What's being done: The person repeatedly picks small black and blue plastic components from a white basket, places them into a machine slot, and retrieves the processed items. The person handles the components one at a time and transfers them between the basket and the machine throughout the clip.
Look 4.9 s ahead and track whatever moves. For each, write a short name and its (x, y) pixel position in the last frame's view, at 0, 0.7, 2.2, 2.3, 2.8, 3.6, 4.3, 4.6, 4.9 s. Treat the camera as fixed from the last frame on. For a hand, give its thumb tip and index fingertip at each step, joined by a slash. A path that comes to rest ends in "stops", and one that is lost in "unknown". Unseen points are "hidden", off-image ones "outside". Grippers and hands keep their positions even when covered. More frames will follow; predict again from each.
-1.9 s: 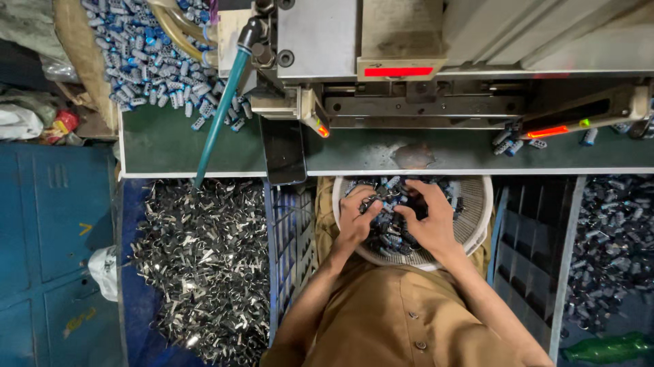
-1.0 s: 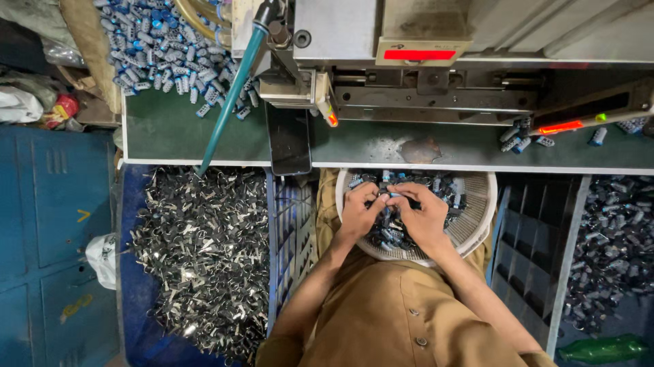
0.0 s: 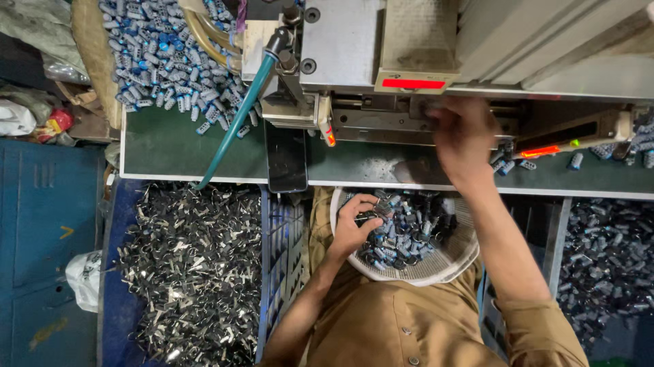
small blue plastic component: hidden hidden (387, 220) (387, 224) (445, 139) hidden hidden hidden hidden
left hand: (380, 223)/(377, 204) (371, 214)/(370, 197) (383, 229)/(379, 218) (384, 230)/(380, 217) (375, 221)/(377, 214) (377, 222)/(372, 209) (382, 221)/(380, 211) (385, 217)/(383, 210) (388, 216)/(386, 208)
right hand: (454, 123)/(451, 114) (483, 206)/(480, 196) (395, 226)/(394, 220) (395, 224)/(395, 218) (456, 141)/(463, 136) (392, 222)/(395, 209) (600, 144)/(649, 128) (601, 131)/(618, 116) (596, 177)/(624, 162)

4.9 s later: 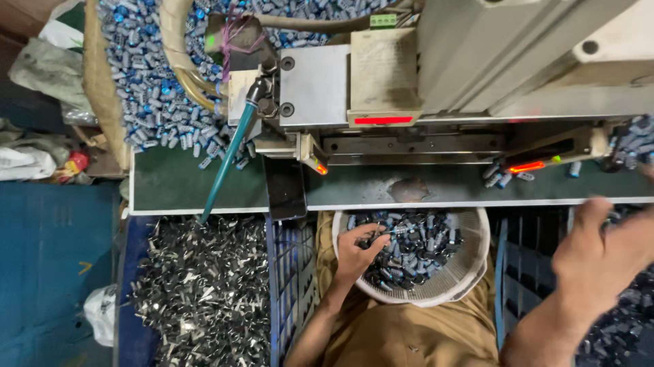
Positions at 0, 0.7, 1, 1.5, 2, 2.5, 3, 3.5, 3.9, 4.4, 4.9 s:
small blue plastic component: hidden (395, 236) (400, 229) (416, 131) hidden hidden hidden hidden hidden hidden hidden
small blue plastic component: hidden hidden hidden hidden hidden hidden hidden (388, 227) (418, 184) (401, 134) hidden
left hand: (386, 238)/(383, 230) (385, 242)/(385, 233) (381, 241)/(379, 233) (374, 238)/(374, 216) (374, 242)/(371, 220) (372, 244)/(375, 235) (373, 246)/(375, 234) (376, 244)/(374, 235) (372, 243)/(370, 234) (371, 244)/(370, 236) (371, 238)/(369, 231)
right hand: (569, 193)/(597, 175) (401, 237)/(400, 226) (409, 227)/(412, 222) (427, 128)/(418, 126) (405, 224)/(396, 219) (536, 180)/(569, 175) (516, 207)/(529, 185) (389, 229)/(398, 222) (427, 180)/(438, 181) (414, 142)/(409, 137) (582, 161)/(598, 155)

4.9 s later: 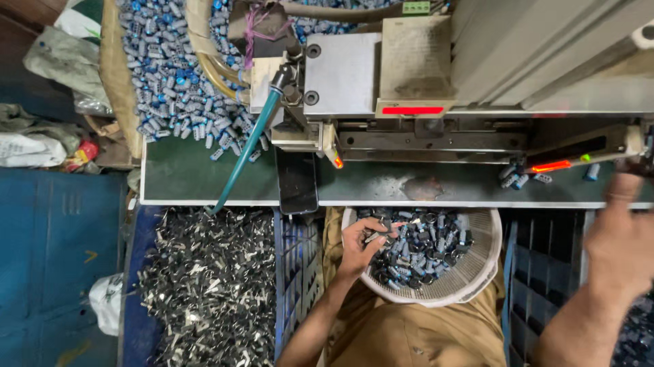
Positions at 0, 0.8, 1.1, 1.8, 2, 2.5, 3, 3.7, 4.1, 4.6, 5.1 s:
bunch of black metal clips: (375, 236) (372, 239) (370, 244) (378, 250) (375, 246) (377, 245) (374, 248) (378, 242) stops
small blue plastic component: hidden hidden hidden (399, 231) (397, 241) (416, 230) (436, 128) hidden hidden hidden hidden
left hand: (384, 240)/(383, 232) (384, 240)/(381, 240) (385, 239)/(381, 237) (388, 252)/(386, 246) (393, 246)/(385, 241) (392, 245)/(392, 239) (362, 251)/(368, 243) (373, 249)/(377, 217) (379, 252)/(378, 217) stops
right hand: (619, 169)/(634, 165) (588, 221)/(590, 199) (396, 249)/(395, 227) (400, 237)/(398, 222) (407, 237)/(407, 232) (429, 229)/(427, 224) (439, 125)/(442, 124) (412, 258)/(414, 245) (549, 188)/(594, 184) (578, 214)/(587, 199) (561, 228)/(591, 225)

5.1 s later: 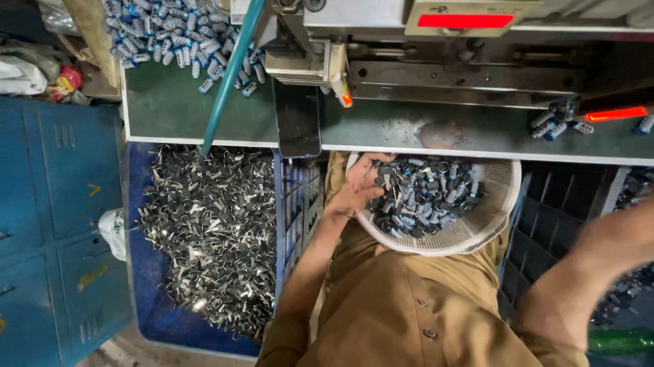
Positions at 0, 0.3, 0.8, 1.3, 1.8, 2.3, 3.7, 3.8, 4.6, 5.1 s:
bunch of black metal clips: (386, 179) (389, 181) (391, 192) (392, 191) (390, 191) (389, 190) (372, 180) (371, 183) (376, 189) (382, 201)
small blue plastic component: hidden hidden (413, 196) (439, 185) (463, 57) hidden hidden hidden hidden hidden
small blue plastic component: hidden hidden hidden hidden hidden hidden (397, 175) (393, 194) (401, 200) (409, 190)
left hand: (387, 197)/(390, 161) (382, 200)/(391, 159) (406, 206)/(405, 182) (407, 206)/(406, 187) (406, 202)/(404, 188) (405, 201)/(404, 184) (391, 187)/(382, 171) (391, 189)/(382, 172) (391, 197)/(389, 185) (383, 201)/(387, 187)
right hand: (611, 181)/(651, 179) (390, 213)/(419, 194) (413, 197)/(415, 187) (451, 186)/(449, 184) (473, 59)/(474, 47) outside (388, 200)/(404, 175) (387, 200)/(406, 173) (407, 203)/(406, 193) (407, 194)/(419, 187)

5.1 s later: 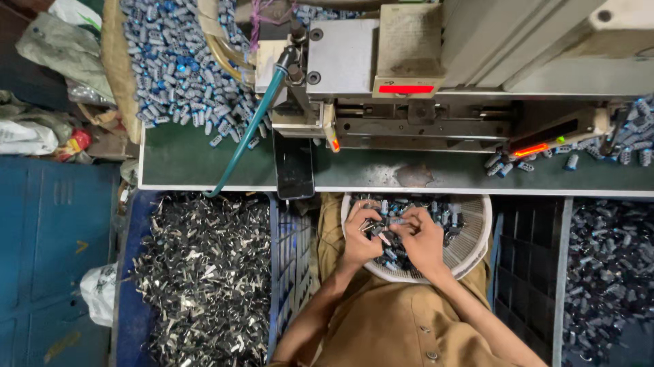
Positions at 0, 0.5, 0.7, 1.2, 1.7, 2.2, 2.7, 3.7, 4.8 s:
small blue plastic component: (396, 221) (435, 193) (448, 136) (432, 104) hidden hidden hidden hidden hidden
small blue plastic component: hidden hidden hidden hidden hidden hidden (402, 215) (433, 108) hidden
left hand: (375, 230)/(377, 216) (370, 226)/(375, 213) (368, 226)/(373, 213) (369, 226)/(373, 211) (373, 226)/(376, 209) (377, 226)/(376, 210) (377, 223)/(374, 211) (390, 250)/(395, 218) (382, 224)/(378, 217)
right hand: (395, 226)/(404, 218) (442, 196)/(455, 187) (457, 138)/(464, 132) (442, 107)/(442, 106) (504, 163)/(502, 148) (565, 180)/(571, 162) (399, 224)/(400, 206) (453, 116)/(450, 109) (464, 155)/(460, 142)

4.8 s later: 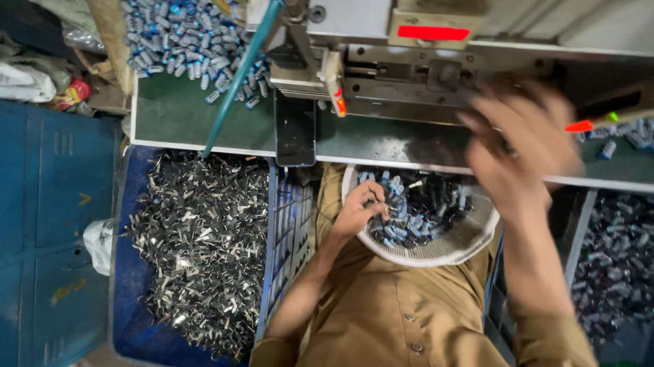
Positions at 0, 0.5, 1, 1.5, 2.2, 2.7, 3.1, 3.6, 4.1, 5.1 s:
bunch of black metal clips: (374, 204) (376, 210) (373, 208) (373, 201) (377, 198) (378, 202) (374, 202) (382, 196) (390, 206) (389, 206)
small blue plastic component: hidden hidden hidden (390, 199) (444, 162) (454, 67) hidden hidden hidden hidden
small blue plastic component: hidden hidden hidden hidden hidden hidden hidden hidden (416, 210) (427, 193)
left hand: (385, 204)/(381, 197) (388, 210)/(385, 204) (383, 211)/(382, 207) (387, 203)/(390, 193) (388, 198)/(393, 191) (378, 191)/(386, 197) (394, 212)/(383, 202) (390, 196)/(393, 195) (395, 202)/(395, 203) (398, 212)/(400, 199)
right hand: (485, 132)/(482, 115) (598, 159)/(609, 147) (406, 200)/(397, 188) (409, 207)/(392, 198) (452, 162)/(462, 154) (465, 78)/(460, 73) (618, 121)/outside outside (415, 215)/(415, 201) (438, 189)/(436, 187)

